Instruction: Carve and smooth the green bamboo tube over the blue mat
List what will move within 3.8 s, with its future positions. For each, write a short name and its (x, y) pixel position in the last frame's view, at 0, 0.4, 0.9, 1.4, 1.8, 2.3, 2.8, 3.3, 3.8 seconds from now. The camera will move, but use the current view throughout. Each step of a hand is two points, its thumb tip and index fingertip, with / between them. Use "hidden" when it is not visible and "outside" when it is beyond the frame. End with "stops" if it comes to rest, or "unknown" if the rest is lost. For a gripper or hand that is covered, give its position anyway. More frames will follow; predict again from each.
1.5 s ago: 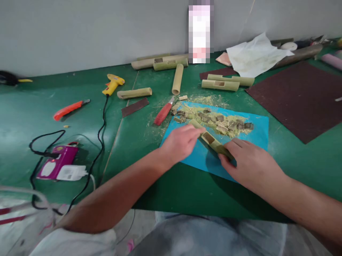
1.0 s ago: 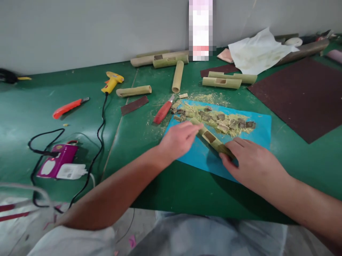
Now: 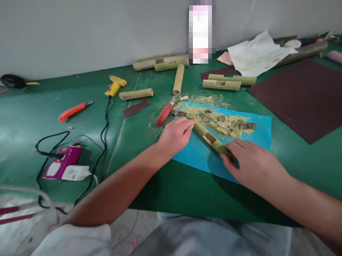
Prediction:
left hand: (195, 131)/(201, 128) (196, 130)/(202, 127) (200, 133)/(207, 129) (192, 126)/(199, 122) (196, 131)/(204, 127) (202, 137)/(210, 131) (192, 123)/(198, 119) (201, 134)/(208, 130) (203, 135)/(209, 132)

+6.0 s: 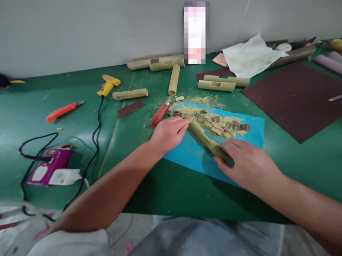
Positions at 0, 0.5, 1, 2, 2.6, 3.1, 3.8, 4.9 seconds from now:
left hand: (186, 123)/(192, 118) (193, 132)/(199, 128) (195, 137)/(202, 132) (197, 141)/(206, 136) (185, 124)/(191, 118) (194, 133)/(201, 128) (197, 136)/(204, 131) (199, 140)/(207, 135)

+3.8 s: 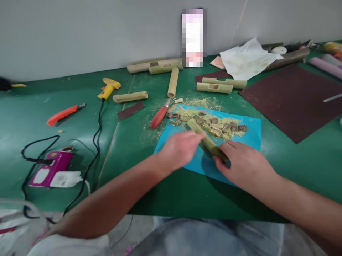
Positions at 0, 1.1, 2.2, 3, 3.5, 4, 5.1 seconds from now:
left hand: (196, 137)/(203, 132) (198, 141)/(206, 136) (200, 144)/(209, 138) (199, 139)/(206, 134) (192, 133)/(197, 127) (192, 134)/(199, 129) (197, 140)/(205, 135)

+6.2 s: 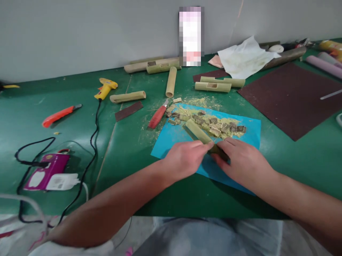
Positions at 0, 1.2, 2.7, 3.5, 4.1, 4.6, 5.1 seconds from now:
green bamboo tube with slot: (207, 141) (207, 140) (204, 136) stops
blue mat: (208, 143) (207, 143) (206, 137) (203, 136) stops
left hand: (199, 143)/(208, 137) (200, 142)/(207, 137) (197, 140)/(204, 133) (193, 139)/(201, 133) (194, 140)/(202, 134) (190, 134)/(197, 129) (190, 135)/(197, 129)
right hand: (215, 152)/(219, 155) (228, 133)/(231, 123) (220, 123)/(225, 101) (216, 141)/(219, 133) (217, 148)/(221, 152) stops

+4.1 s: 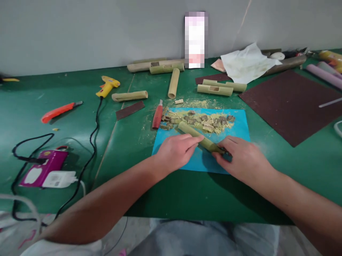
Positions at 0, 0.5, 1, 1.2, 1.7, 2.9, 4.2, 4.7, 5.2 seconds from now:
left hand: (194, 143)/(202, 136) (190, 137)/(198, 131) (191, 138)/(197, 132) (190, 138)/(198, 133) (184, 132)/(190, 126) (189, 136)/(195, 130) (191, 141)/(200, 135) (184, 133)/(190, 127) (195, 145)/(204, 139)

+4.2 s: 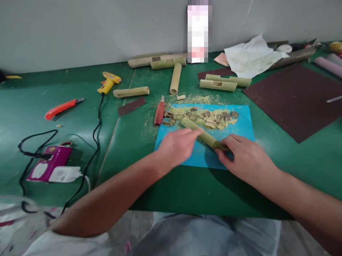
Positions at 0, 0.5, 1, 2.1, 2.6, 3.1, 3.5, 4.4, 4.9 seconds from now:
left hand: (194, 137)/(203, 131) (186, 129)/(193, 123) (198, 141)/(207, 136) (199, 143)/(208, 137) (197, 141)/(207, 135) (192, 134)/(199, 127) (196, 138)/(205, 132) (182, 122)/(188, 116) (183, 120)/(189, 113)
right hand: (219, 148)/(223, 152) (219, 149)/(224, 152) (219, 149)/(223, 154) (218, 149)/(223, 154) (219, 149)/(222, 153) (219, 148)/(224, 153) (220, 148)/(225, 153) (220, 151)/(228, 152) (223, 149)/(232, 153)

